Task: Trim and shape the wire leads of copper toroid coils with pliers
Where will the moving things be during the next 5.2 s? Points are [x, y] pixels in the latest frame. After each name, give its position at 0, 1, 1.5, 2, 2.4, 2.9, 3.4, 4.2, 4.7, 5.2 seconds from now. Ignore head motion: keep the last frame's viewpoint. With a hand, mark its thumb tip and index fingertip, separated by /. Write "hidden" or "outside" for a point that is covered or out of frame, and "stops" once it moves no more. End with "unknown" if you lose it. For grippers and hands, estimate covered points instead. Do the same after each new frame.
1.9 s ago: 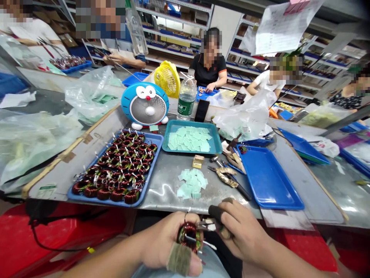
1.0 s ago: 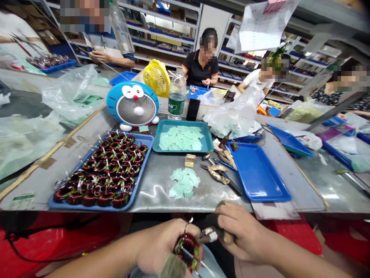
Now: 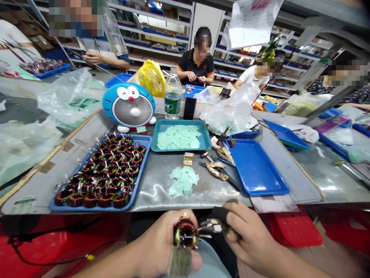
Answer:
copper-wound toroid coil: [186, 235] [189, 262] [191, 243] [195, 222] [193, 220] [191, 221] [188, 223] [193, 229] [193, 224] [196, 227]
pliers with dark wrapped handles: [216, 225] [219, 262] [221, 222] [212, 210] [213, 204] [215, 208] [216, 211] [221, 215] [220, 210] [218, 214]
left hand: [203, 275]/[190, 244] outside/[195, 265] outside/[196, 256] [209, 265]/[204, 221] [207, 247]/[202, 221] [211, 254]/[196, 228] [203, 245]/[197, 224] [208, 253]/[194, 230] [213, 256]/[199, 222] [202, 248]/[201, 234]
right hand: [230, 228]/[225, 231] [222, 258]/[215, 239] [228, 227]/[223, 225] [223, 215]/[219, 216] [226, 212]/[222, 215] [228, 222]/[226, 222] [222, 222]/[224, 226] [228, 223]/[232, 228] [226, 217]/[230, 221] [227, 220]/[227, 223]

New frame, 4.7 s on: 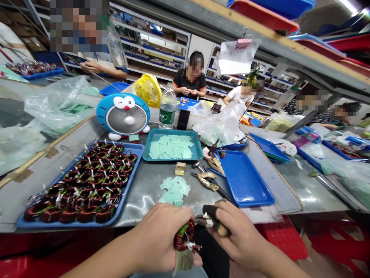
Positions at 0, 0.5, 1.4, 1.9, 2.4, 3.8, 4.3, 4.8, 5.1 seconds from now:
copper-wound toroid coil: [184, 236] [186, 238] [179, 238] [174, 259] [176, 231] [169, 208] [163, 191] [167, 191] [170, 193]
pliers with dark wrapped handles: [210, 221] [208, 225] [208, 232] [207, 247] [207, 236] [219, 212] [215, 215] [210, 218] [200, 215]
left hand: [202, 269]/[190, 233] [192, 261]/[192, 245] [194, 262]/[187, 243] outside/[186, 263] [195, 245]/[183, 236] [183, 220]/[177, 197] [180, 199]/[169, 188] [187, 199]/[175, 187] [188, 199]/[176, 186]
right hand: [216, 228]/[219, 232] [217, 231]/[217, 234] [218, 236]/[213, 237] [215, 247]/[205, 239] [221, 238]/[217, 240] [210, 222]/[209, 213] unknown

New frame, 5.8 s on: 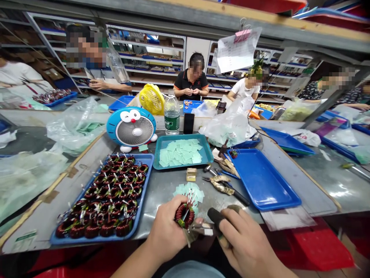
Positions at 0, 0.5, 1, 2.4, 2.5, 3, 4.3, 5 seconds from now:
copper-wound toroid coil: [184, 215] [190, 218] [195, 219] [200, 218] [202, 216] [199, 211] [188, 240] [189, 243]
pliers with dark wrapped handles: [210, 229] [214, 220] [219, 222] [225, 222] [226, 221] [226, 214] [219, 236] [216, 241]
left hand: [200, 221]/[191, 212] [204, 233]/[195, 221] [209, 233]/[201, 225] [210, 222]/[201, 211] [207, 219]/[201, 209] [209, 214]/[199, 205] [207, 258]/[197, 240] [207, 264]/[199, 242]
right hand: [226, 232]/[221, 232] [222, 230]/[223, 233] [229, 227]/[221, 224] [226, 227]/[219, 214] [223, 223]/[218, 212] [230, 220]/[222, 204] [215, 247]/[214, 245] [208, 257]/[208, 251]

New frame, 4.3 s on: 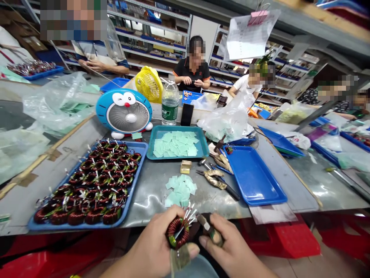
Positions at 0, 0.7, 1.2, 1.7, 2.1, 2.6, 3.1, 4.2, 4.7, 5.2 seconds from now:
copper-wound toroid coil: [178, 232] [179, 236] [178, 217] [177, 215] [182, 218] [187, 219] [193, 211] [197, 216] [197, 216] [196, 220]
pliers with dark wrapped handles: [209, 229] [206, 234] [202, 233] [203, 232] [209, 222] [211, 222] [215, 212] [221, 216] [222, 218] [218, 220]
left hand: [196, 251]/[187, 233] [196, 257]/[189, 235] [195, 234]/[184, 220] [188, 222]/[182, 212] [199, 237]/[188, 223] [207, 243]/[194, 225] [213, 229]/[197, 218] [217, 232]/[202, 221] [215, 236]/[200, 221] [212, 242]/[200, 223]
right hand: [204, 239]/[204, 237] [197, 249]/[197, 243] [212, 244]/[206, 240] [214, 242]/[210, 243] [213, 235]/[220, 238] [217, 231]/[217, 232] [219, 217]/[214, 212] [225, 216]/[220, 214] [223, 218]/[218, 210] [224, 220]/[217, 215]

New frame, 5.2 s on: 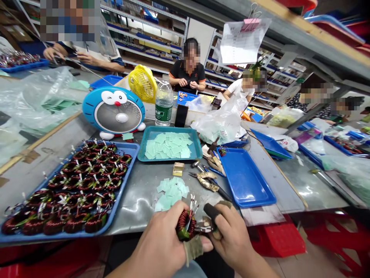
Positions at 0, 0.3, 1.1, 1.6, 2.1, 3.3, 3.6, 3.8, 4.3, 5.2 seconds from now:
copper-wound toroid coil: [186, 225] [185, 226] [187, 242] [183, 259] [177, 235] [185, 228] [186, 228] [181, 223] [181, 220] [183, 231]
pliers with dark wrapped handles: [209, 225] [211, 228] [215, 234] [210, 248] [224, 226] [209, 228] [210, 223] [207, 221] [208, 218] [212, 222]
left hand: [202, 249]/[190, 229] [201, 247]/[188, 230] [208, 266]/[193, 248] outside/[196, 262] [199, 250]/[183, 238] [200, 252]/[189, 235] [202, 245]/[189, 234] [196, 239]/[184, 230] [194, 234]/[183, 227] [196, 250]/[185, 240]
right hand: [215, 224]/[208, 219] [216, 226]/[209, 219] [215, 239]/[219, 245] [199, 254]/[201, 256] [216, 234]/[214, 228] [210, 237]/[215, 239] [215, 227]/[212, 228] [210, 224]/[206, 221] [210, 219]/[207, 218] [214, 227]/[213, 228]

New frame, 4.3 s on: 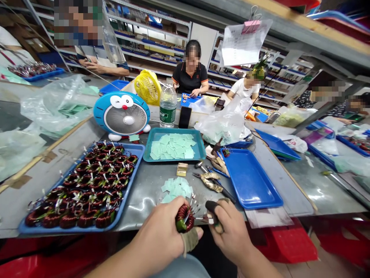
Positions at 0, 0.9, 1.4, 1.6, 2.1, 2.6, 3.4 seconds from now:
copper-wound toroid coil: [184, 219] [187, 229] [183, 233] [183, 234] [176, 226] [181, 246] [168, 250]
pliers with dark wrapped handles: [212, 219] [215, 223] [215, 230] [212, 232] [220, 230] [202, 201] [212, 203]
left hand: [198, 233]/[187, 226] [200, 248]/[189, 238] [203, 252]/[186, 241] [204, 263]/[188, 242] [197, 248]/[187, 224] outside/[189, 244] outside/[178, 252]
right hand: [214, 220]/[210, 219] [218, 228]/[216, 229] [218, 234]/[219, 238] [210, 239]/[215, 245] [209, 236]/[208, 229] [199, 228]/[204, 219] [200, 222]/[202, 212]

